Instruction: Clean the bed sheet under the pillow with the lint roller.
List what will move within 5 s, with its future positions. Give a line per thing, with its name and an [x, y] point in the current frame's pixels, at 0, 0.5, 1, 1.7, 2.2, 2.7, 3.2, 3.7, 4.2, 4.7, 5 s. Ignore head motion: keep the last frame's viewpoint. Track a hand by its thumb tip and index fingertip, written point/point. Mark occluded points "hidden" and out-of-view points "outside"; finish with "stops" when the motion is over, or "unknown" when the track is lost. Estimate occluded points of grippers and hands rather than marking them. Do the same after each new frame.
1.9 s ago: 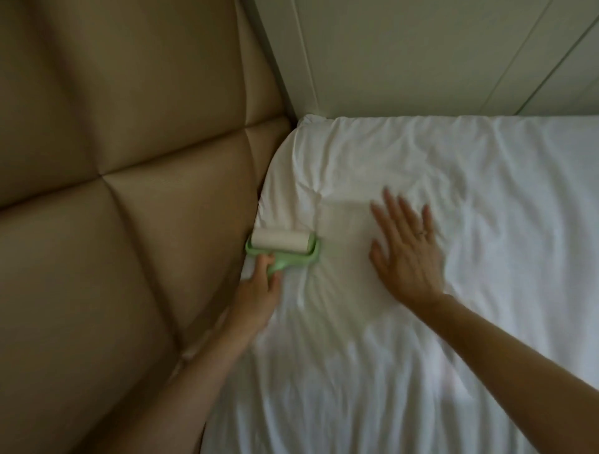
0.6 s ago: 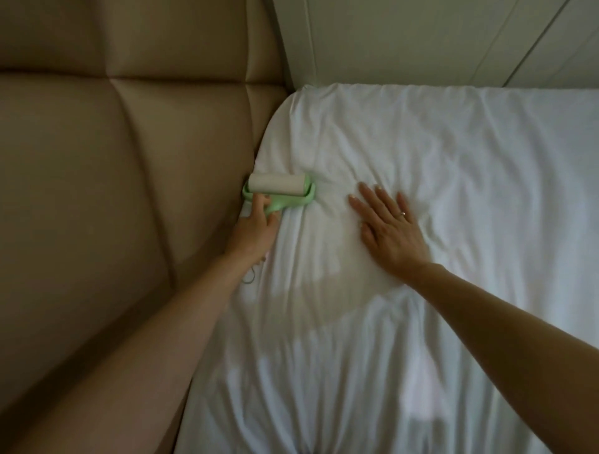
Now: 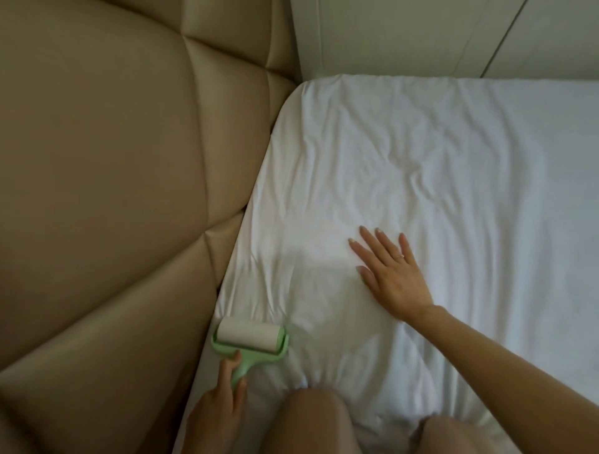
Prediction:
green lint roller: [248, 344] [262, 267] [287, 332] [475, 271] [598, 362] [570, 309] [537, 290] [569, 310] [528, 244] stops
left hand: [251, 374]/[246, 354] [258, 288]/[252, 273] [268, 365]/[273, 337] [475, 311]/[452, 284] [481, 344]/[472, 255] [461, 335]/[455, 251] [466, 340]/[460, 250] [437, 327]/[445, 262] [457, 361]/[447, 256] [457, 326]/[468, 245] [480, 317]/[443, 280]
right hand: [363, 267]/[356, 243] [380, 299]/[374, 264] [410, 318]/[418, 282] [459, 306]/[437, 307] outside outside/[586, 314] [579, 313]/[553, 293] outside/[593, 313] [566, 279]/[551, 244] stops

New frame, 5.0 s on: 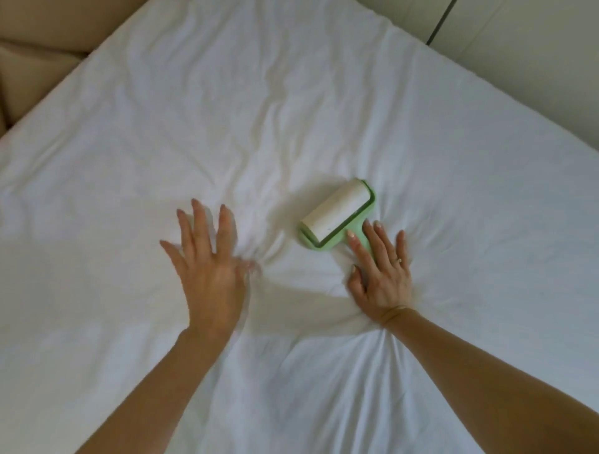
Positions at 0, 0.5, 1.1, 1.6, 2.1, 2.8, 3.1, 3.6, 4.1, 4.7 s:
green lint roller: [342, 218] [345, 219] [342, 224] [411, 346] [441, 367] [442, 371] [451, 392] outside outside outside
left hand: [253, 263]/[224, 210] [308, 366]/[284, 338] [297, 366]/[276, 334] [296, 365]/[276, 335] [297, 366]/[277, 334] outside outside outside outside outside
right hand: [355, 264]/[353, 228] [361, 266]/[355, 229] [371, 265]/[358, 232] [441, 392]/[421, 363] [469, 415]/[447, 385] [465, 413]/[444, 382] [479, 424]/[477, 388] outside outside outside

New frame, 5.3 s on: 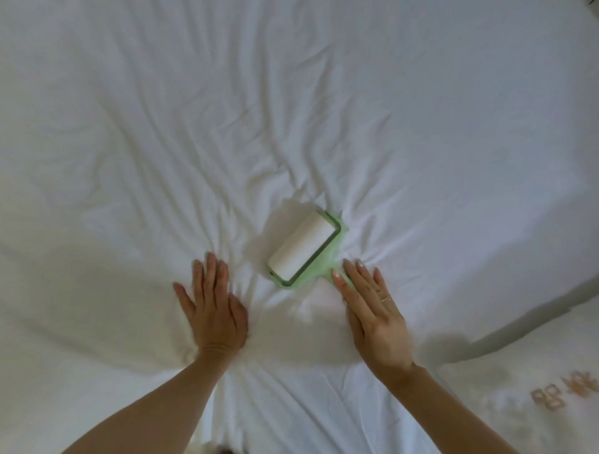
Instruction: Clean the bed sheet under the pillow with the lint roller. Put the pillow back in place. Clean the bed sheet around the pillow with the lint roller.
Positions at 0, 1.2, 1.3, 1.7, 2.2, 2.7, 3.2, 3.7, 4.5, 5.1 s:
white pillow with gold embroidery: [538, 388] [538, 388] outside outside outside outside [596, 325] outside outside [473, 19]
left hand: [228, 291]/[215, 262] outside outside/[596, 275] outside outside outside outside outside [514, 85]/[520, 15] [388, 233]/[358, 147]
right hand: [354, 297]/[340, 271] outside outside outside unknown

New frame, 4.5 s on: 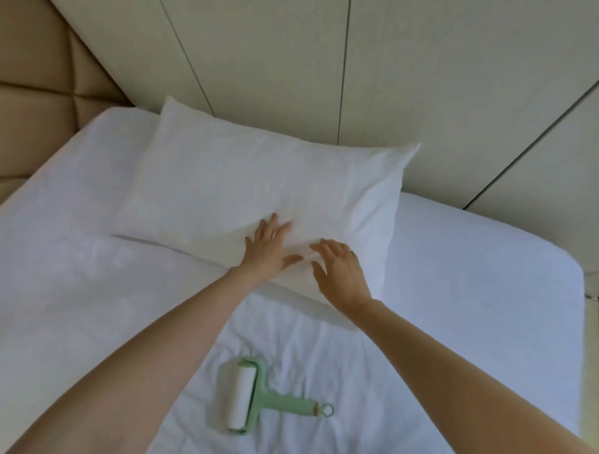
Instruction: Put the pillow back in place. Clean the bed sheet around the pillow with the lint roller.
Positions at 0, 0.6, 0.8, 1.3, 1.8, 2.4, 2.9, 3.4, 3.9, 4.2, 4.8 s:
green lint roller: [262, 399] [269, 399] [270, 401] [314, 375] [321, 377] [323, 377] [322, 376] [323, 379] [317, 401] [379, 427] [410, 441]
white pillow with gold embroidery: [267, 201] [323, 238] stops
left hand: [302, 255]/[287, 222] [311, 347]/[263, 304] [312, 343]/[263, 301] [312, 344]/[263, 301] [311, 343]/[262, 300] [310, 339]/[264, 299] [309, 333]/[266, 297] outside outside/[246, 448] outside/[246, 448] outside/[245, 447]
right hand: [315, 262]/[311, 244] [292, 400]/[291, 394] [290, 427]/[278, 406] [350, 359]/[334, 333] [362, 366]/[351, 350] [367, 367]/[354, 345] [367, 365]/[353, 343] [368, 367]/[353, 346] [347, 407]/[327, 391] [409, 439]/[389, 421] [433, 450]/[415, 434]

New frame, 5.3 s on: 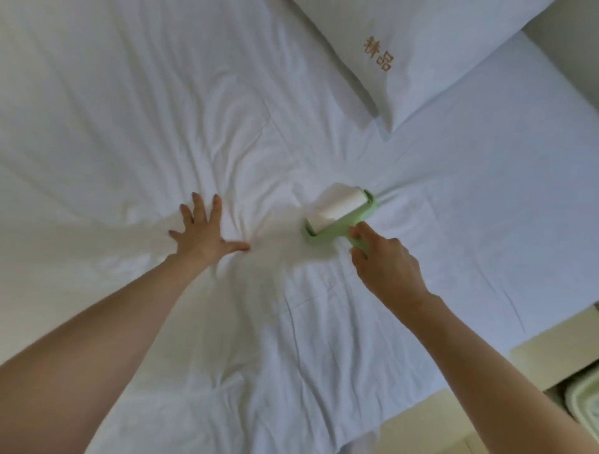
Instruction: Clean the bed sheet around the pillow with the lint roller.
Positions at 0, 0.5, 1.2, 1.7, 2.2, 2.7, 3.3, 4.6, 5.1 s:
green lint roller: [342, 218] [261, 241] [344, 388] [367, 302] [362, 293] [353, 274] [351, 266] [357, 272] [359, 278]
left hand: [251, 249]/[217, 196] [264, 420]/[239, 337] [256, 391]/[244, 363] [287, 394]/[271, 307] [313, 375]/[269, 301] [331, 367]/[293, 315] [315, 351]/[289, 321] [293, 351]/[280, 326] [292, 351]/[280, 326]
right hand: [359, 242]/[353, 225] [280, 269]/[277, 249] [359, 431]/[351, 400] [381, 338]/[381, 322] [377, 325]/[377, 308] [376, 326]/[375, 290] [365, 317]/[369, 277] [383, 322]/[392, 308] [391, 323]/[396, 310]

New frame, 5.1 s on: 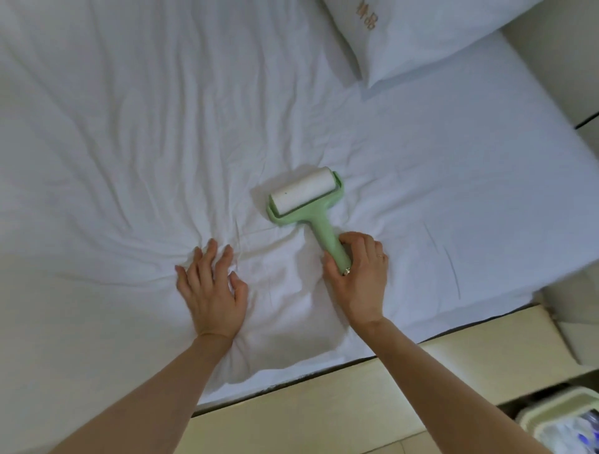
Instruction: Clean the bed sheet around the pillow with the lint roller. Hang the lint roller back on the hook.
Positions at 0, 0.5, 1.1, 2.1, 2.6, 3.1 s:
green lint roller: [308, 202] [364, 246] hidden hidden hidden hidden
right hand: [329, 251]/[338, 244] [407, 265]/[410, 260] unknown

